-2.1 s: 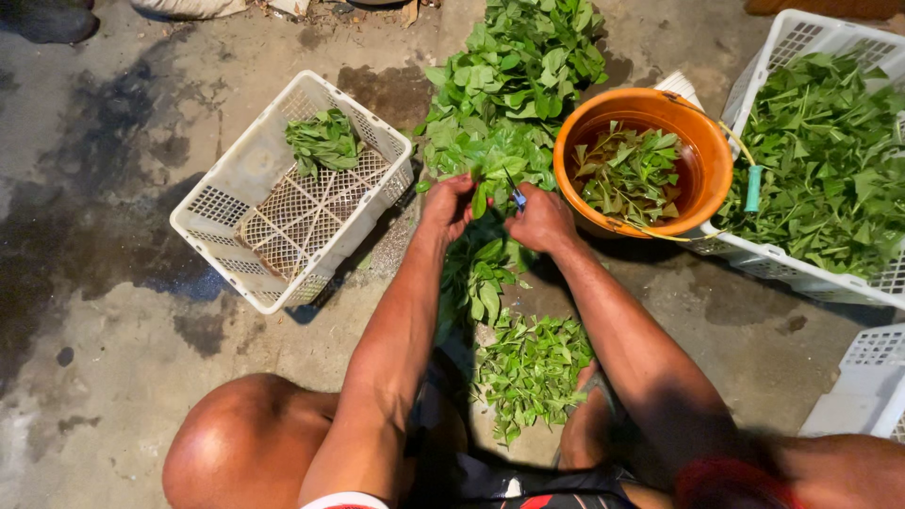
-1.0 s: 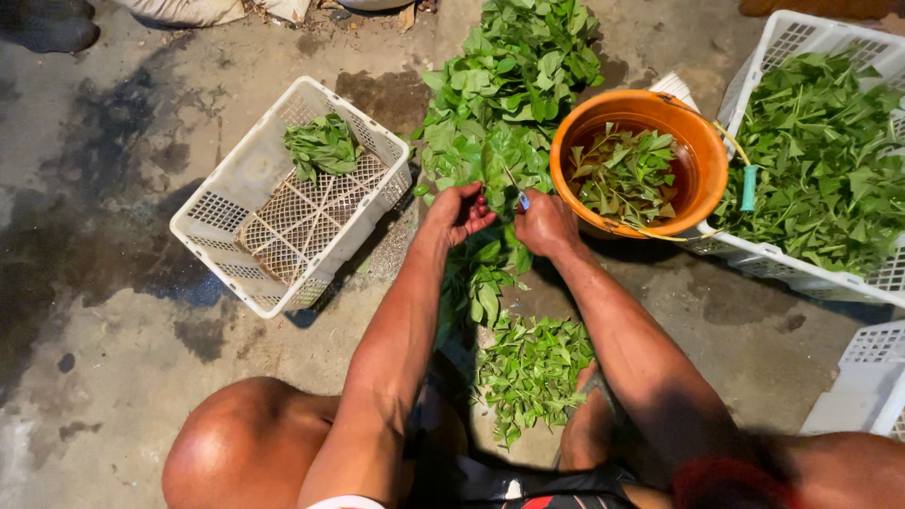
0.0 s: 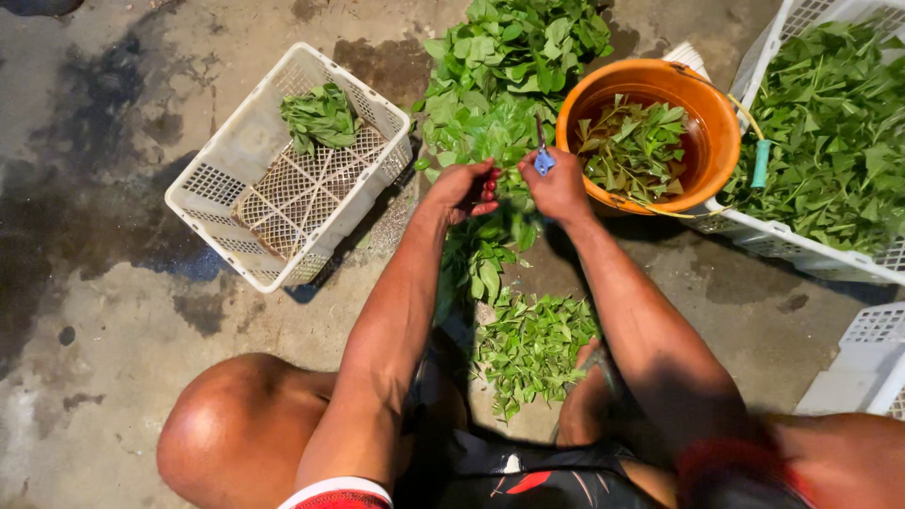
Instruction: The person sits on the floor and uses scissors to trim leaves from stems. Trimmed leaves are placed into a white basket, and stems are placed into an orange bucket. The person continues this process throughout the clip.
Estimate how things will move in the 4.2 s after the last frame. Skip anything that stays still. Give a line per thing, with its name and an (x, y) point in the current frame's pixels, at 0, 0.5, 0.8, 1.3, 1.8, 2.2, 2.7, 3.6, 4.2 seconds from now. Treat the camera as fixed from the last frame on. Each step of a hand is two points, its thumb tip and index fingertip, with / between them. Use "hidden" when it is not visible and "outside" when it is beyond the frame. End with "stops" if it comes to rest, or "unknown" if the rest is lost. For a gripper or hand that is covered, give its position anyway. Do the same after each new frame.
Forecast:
blue-handled scissors: (543, 161) (621, 132) (548, 157) (508, 189) (517, 188) (519, 186) (533, 171) (500, 187) (524, 177)
leafy green sprig: (512, 170) (595, 132) hidden hidden hidden hidden hidden hidden hidden
leafy green sprig: hidden hidden (466, 217) (474, 203) (488, 181) (484, 169) (508, 139) (465, 137) (486, 160)
left hand: (490, 163)/(494, 176) (450, 202)/(439, 197) (454, 214)/(438, 212) (468, 190)/(446, 190) (485, 175)/(469, 175) (480, 156)/(467, 150) (490, 169)/(491, 159) (472, 148)/(463, 145) (461, 172)/(473, 153)
right hand: (524, 164)/(527, 164) (598, 137)/(612, 120) (533, 171)/(537, 158) (496, 204)/(494, 189) (499, 202)/(502, 204) (499, 194)/(502, 198) (508, 174)/(508, 175) (485, 205)/(493, 188) (518, 206)/(525, 181)

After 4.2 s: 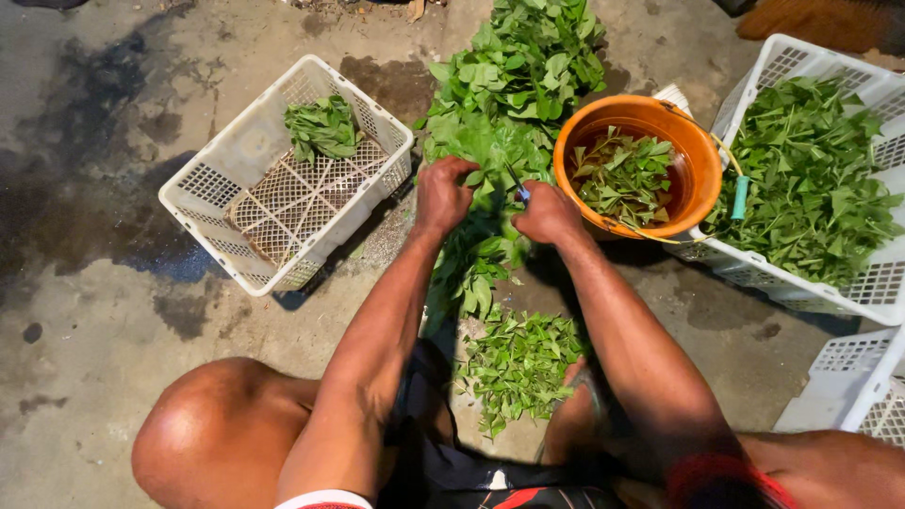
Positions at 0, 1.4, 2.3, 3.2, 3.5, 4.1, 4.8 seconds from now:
blue-handled scissors: (522, 192) (527, 189) (515, 201) (560, 175) (636, 161) (539, 196) (512, 234)
leafy green sprig: (488, 173) (493, 179) (490, 198) (523, 186) (600, 162) hidden hidden
leafy green sprig: hidden hidden hidden hidden hidden (451, 267) (451, 240)
left hand: (463, 182)/(476, 166) (482, 186)/(479, 172) (475, 202)/(466, 158) (483, 200)/(482, 175) (443, 221)/(439, 217) (455, 234)/(450, 230) (452, 199)/(441, 202)
right hand: (515, 219)/(522, 196) (509, 202)/(506, 191) (512, 220)/(505, 191) (539, 183)/(539, 184) (615, 159)/(622, 154) (521, 204)/(526, 197) (504, 248)/(505, 236)

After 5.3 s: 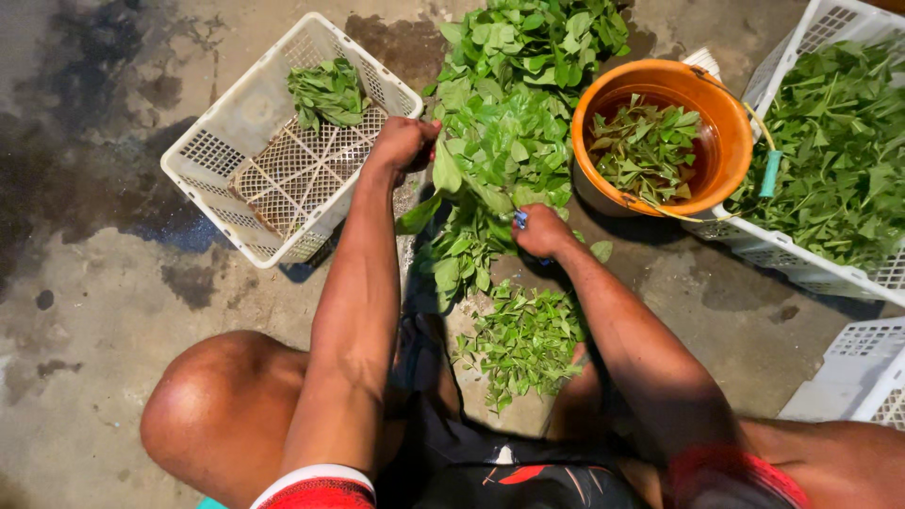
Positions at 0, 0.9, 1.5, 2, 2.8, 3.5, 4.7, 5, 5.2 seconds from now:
blue-handled scissors: (519, 218) (530, 189) (546, 181) (519, 190) (503, 189) hidden (525, 184) stops
leafy green sprig: (445, 181) (494, 156) (512, 151) (500, 145) (496, 137) (511, 155) (494, 135) (500, 143) (506, 146)
left hand: (436, 125)/(434, 140) (493, 203)/(491, 198) (501, 189)/(501, 183) (477, 159)/(471, 150) (479, 166)/(474, 158) (483, 177)/(481, 167) (475, 170)/(477, 162) (482, 180)/(484, 171) (484, 182)/(487, 173)
right hand: (514, 233)/(518, 223) (509, 200)/(510, 179) (527, 178)/(527, 176) (506, 204)/(518, 200) (494, 214)/(507, 208) (506, 212)/(519, 202) (523, 213)/(528, 198) (521, 214)/(527, 199) (526, 206)/(534, 197)

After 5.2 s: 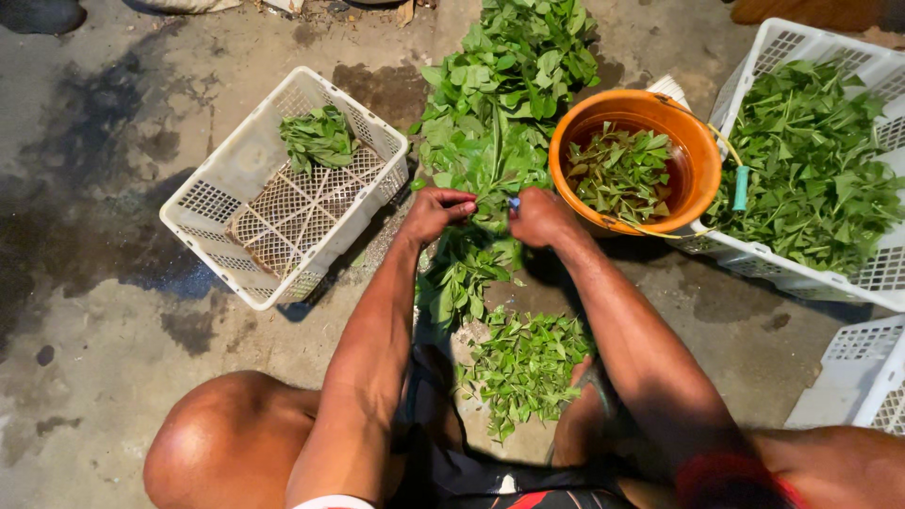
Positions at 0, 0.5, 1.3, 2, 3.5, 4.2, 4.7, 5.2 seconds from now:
blue-handled scissors: (513, 202) (520, 193) (539, 174) (683, 128) (514, 195) (533, 196) (513, 210) (520, 155)
leafy green sprig: (492, 173) (494, 180) (502, 191) (639, 146) hidden hidden hidden hidden
leafy green sprig: hidden hidden hidden hidden hidden hidden (481, 210) (477, 157)
left hand: (473, 207)/(476, 199) (464, 202)/(469, 199) (480, 207)/(485, 202) (457, 238)/(456, 233) (466, 177)/(467, 168) (455, 191)/(442, 177) (471, 208)/(468, 202) (454, 139)/(460, 139)
right hand: (514, 229)/(522, 220) (513, 221)/(519, 199) (513, 185)/(516, 184) (649, 133)/(665, 129) (494, 196)/(491, 205) (512, 206)/(515, 208) (498, 221)/(501, 218) (495, 165)/(502, 160)

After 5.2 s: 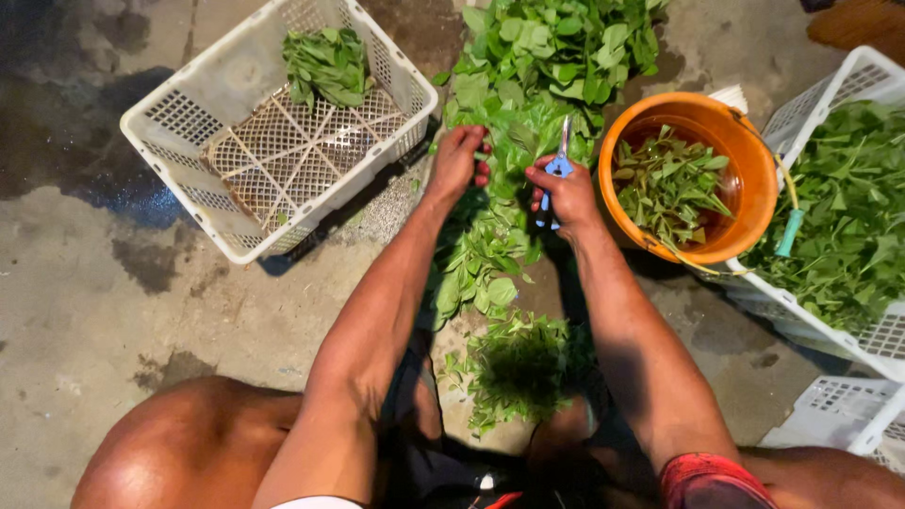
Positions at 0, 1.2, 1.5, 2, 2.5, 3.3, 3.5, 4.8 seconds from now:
blue-handled scissors: (559, 167) (563, 194) (562, 195) (561, 200) (574, 189) (712, 174) (669, 172) (545, 198)
leafy green sprig: (509, 158) (524, 180) (520, 177) (526, 183) (536, 186) (659, 173) hidden hidden
leafy green sprig: hidden hidden hidden hidden hidden hidden (463, 178) (516, 154)
left hand: (488, 133)/(492, 132) (501, 185)/(498, 178) (496, 182)/(494, 175) (504, 186)/(504, 175) (507, 198)/(508, 190) (438, 180)/(431, 167) (437, 180)/(434, 167) (498, 178)/(499, 171)
right hand: (529, 173)/(536, 168) (552, 219)/(567, 191) (559, 219)/(565, 204) (543, 227)/(551, 201) (549, 211)/(554, 193) (672, 170)/(711, 158) (633, 166)/(664, 150) (524, 219)/(536, 199)

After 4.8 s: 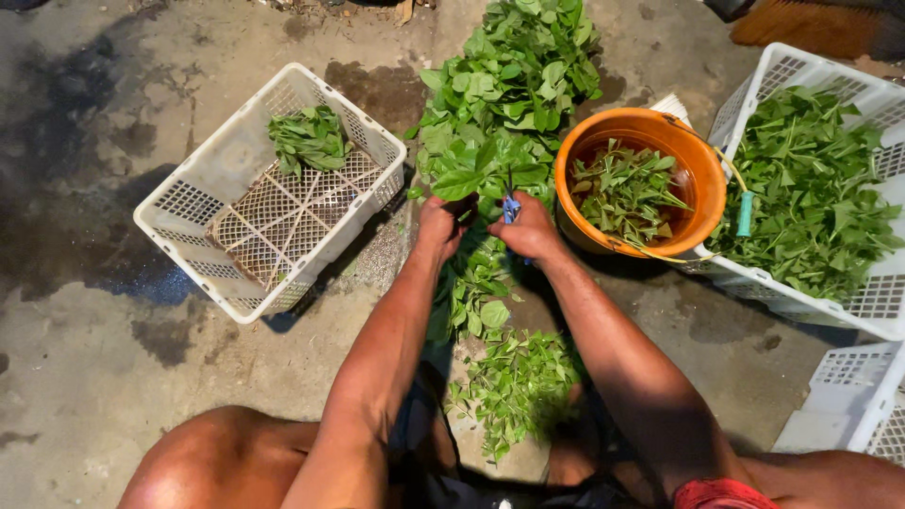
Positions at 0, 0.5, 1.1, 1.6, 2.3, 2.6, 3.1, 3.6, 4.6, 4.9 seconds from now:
blue-handled scissors: (509, 206) (517, 208) (524, 213) (526, 206) (533, 201) (533, 200) (523, 203) (513, 210) (514, 214) (527, 202)
leafy green sprig: (478, 173) (483, 176) (488, 184) (487, 191) (489, 195) (493, 189) (490, 184) (497, 183) (493, 196) (496, 200)
left hand: (467, 197)/(467, 191) (461, 189)/(467, 190) (461, 198)/(467, 201) (463, 206)/(466, 212) (476, 204)/(477, 217) (472, 188)/(481, 197) (473, 189)/(475, 181) (480, 193)/(482, 182) (489, 200)/(481, 176) (490, 201)/(483, 178)
right hand: (493, 228)/(502, 209) (504, 232)/(517, 213) (520, 241)/(515, 216) (524, 229)/(519, 199) (510, 210)/(510, 210) (507, 207)/(509, 207) (504, 206)/(498, 207) (500, 215)/(515, 219) (504, 218)/(519, 224) (504, 212)/(505, 190)

